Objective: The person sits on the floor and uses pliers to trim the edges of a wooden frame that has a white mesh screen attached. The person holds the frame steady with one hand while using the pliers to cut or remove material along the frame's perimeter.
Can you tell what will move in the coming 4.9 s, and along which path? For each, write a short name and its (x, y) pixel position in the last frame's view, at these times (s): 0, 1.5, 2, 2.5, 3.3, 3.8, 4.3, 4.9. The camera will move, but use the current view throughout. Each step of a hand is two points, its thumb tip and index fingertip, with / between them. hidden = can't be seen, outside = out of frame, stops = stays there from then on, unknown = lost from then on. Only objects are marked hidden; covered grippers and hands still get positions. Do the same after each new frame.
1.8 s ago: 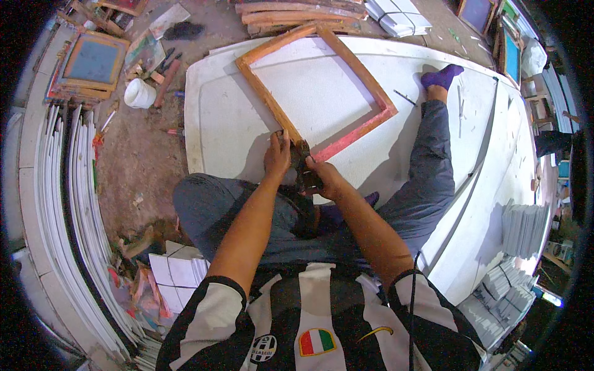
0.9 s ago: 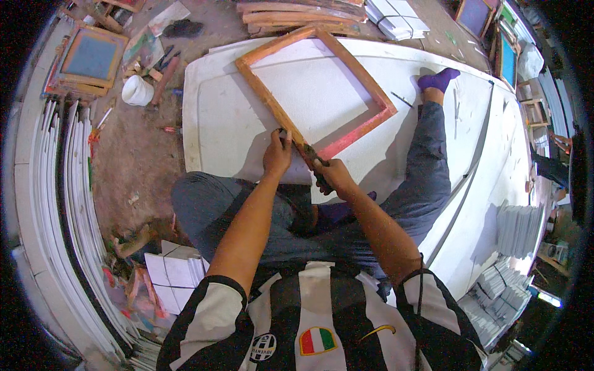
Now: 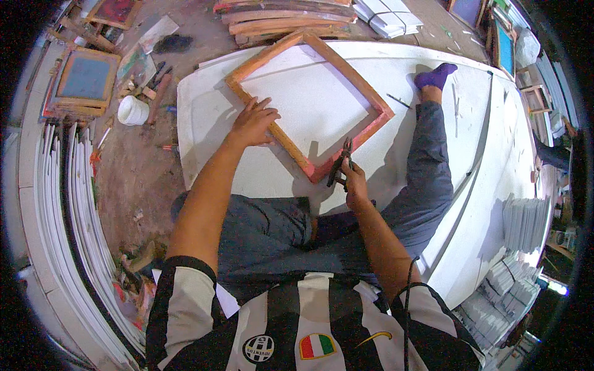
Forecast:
wooden frame with pink-stained side: (309, 102) (258, 108) stops
black pliers: (343, 160) (312, 164) (308, 161) (309, 158) (322, 155) (306, 165) (305, 164) (310, 166)
left hand: (271, 141)/(277, 117) (277, 160)/(258, 150) (277, 160)/(259, 150) (277, 159)/(259, 149) (287, 157)/(280, 147) stops
right hand: (346, 158)/(338, 162) (317, 161)/(309, 172) (317, 148)/(303, 160) (313, 152)/(300, 162) (322, 153)/(317, 162) (312, 158)/(299, 169) (307, 157)/(298, 169) (315, 163)/(309, 169)

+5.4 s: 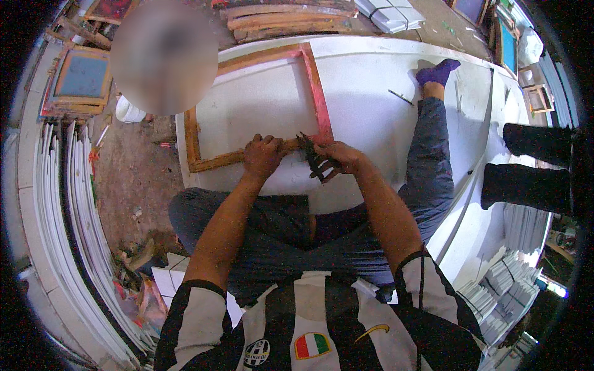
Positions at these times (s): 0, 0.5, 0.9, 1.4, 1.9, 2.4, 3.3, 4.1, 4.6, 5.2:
black pliers: (312, 155) (306, 156) (308, 143) (305, 166) (300, 164) (303, 161) (296, 157) (302, 156) (299, 172) (296, 165)
right hand: (314, 147)/(309, 156) (304, 150)/(301, 163) (311, 138)/(303, 148) (307, 164)/(304, 174) (306, 159)/(295, 168) (302, 153)/(295, 164) (304, 147)/(293, 158) (304, 154)/(298, 161) (300, 168)/(297, 176) (299, 162)/(292, 171)

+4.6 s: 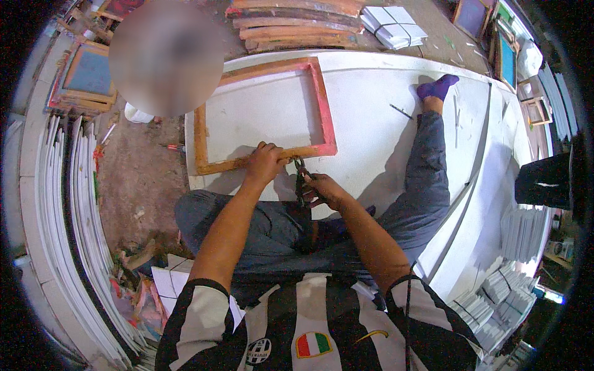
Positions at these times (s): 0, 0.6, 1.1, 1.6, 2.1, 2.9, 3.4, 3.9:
black pliers: (303, 180) (299, 173) (297, 167) (305, 177) (307, 171) (309, 172) (303, 168) (304, 165)
right hand: (304, 176)/(301, 184) (303, 170)/(295, 179) (300, 157)/(289, 167) (309, 172)/(301, 178) (309, 166)/(300, 175) (316, 167)/(307, 175) (311, 160)/(299, 173) (303, 158)/(300, 169)

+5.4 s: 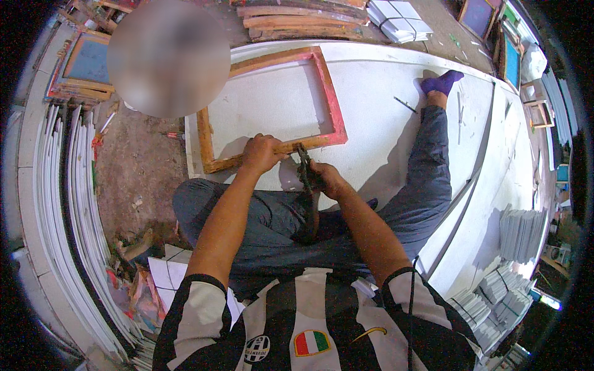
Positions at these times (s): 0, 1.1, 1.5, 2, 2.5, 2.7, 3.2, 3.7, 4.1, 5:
black pliers: (305, 167) (307, 154) (303, 165) (303, 160) (306, 155) (306, 166) (298, 166) (300, 163) (298, 153) (296, 157)
right hand: (309, 162)/(300, 170) (304, 159)/(307, 168) (303, 161)/(303, 171) (302, 155)/(298, 167) (301, 158)/(306, 166) (309, 162)/(303, 170) (302, 161)/(294, 167) (299, 158)/(292, 168) (298, 151)/(294, 161) (296, 153)/(295, 163)

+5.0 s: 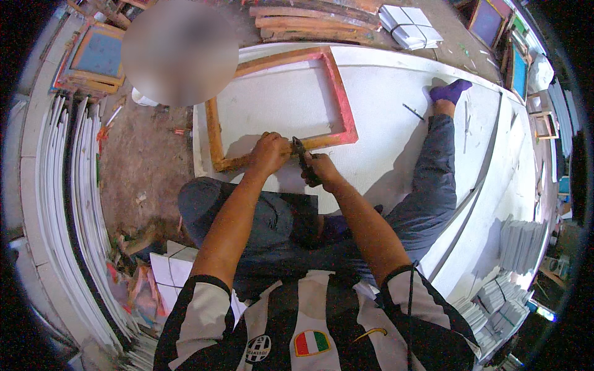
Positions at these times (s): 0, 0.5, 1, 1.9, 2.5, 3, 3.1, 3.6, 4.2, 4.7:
black pliers: (303, 160) (309, 165) (302, 162) (309, 163) (304, 164) (304, 158) (307, 154) (315, 154) (306, 160) (308, 154)
right hand: (303, 155)/(301, 165) (313, 162)/(307, 166) (308, 157)/(301, 161) (312, 158)/(305, 163) (312, 157)/(299, 161) (305, 154)/(300, 162) (303, 156)/(307, 162) (313, 156)/(313, 160) (309, 153)/(306, 162) (314, 174)/(305, 164)

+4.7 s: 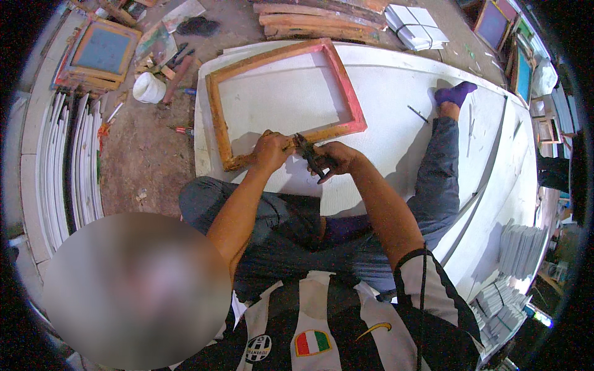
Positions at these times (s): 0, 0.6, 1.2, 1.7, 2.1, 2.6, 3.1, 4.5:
black pliers: (310, 154) (309, 149) (305, 164) (309, 161) (310, 158) (303, 157) (303, 148) (295, 163)
left hand: (292, 151)/(289, 141) (290, 150)/(286, 143) (292, 145)/(289, 138) (293, 145)/(289, 136) (291, 145)/(288, 136) (289, 145)/(287, 137) (291, 146)/(287, 137) (284, 126)/(275, 133)
right hand: (316, 175)/(307, 164) (307, 154)/(316, 156) (309, 163)/(304, 165) (310, 161)/(311, 164) (309, 156)/(313, 161) (308, 148)/(299, 156) (302, 152)/(305, 160) (303, 158)/(293, 164)

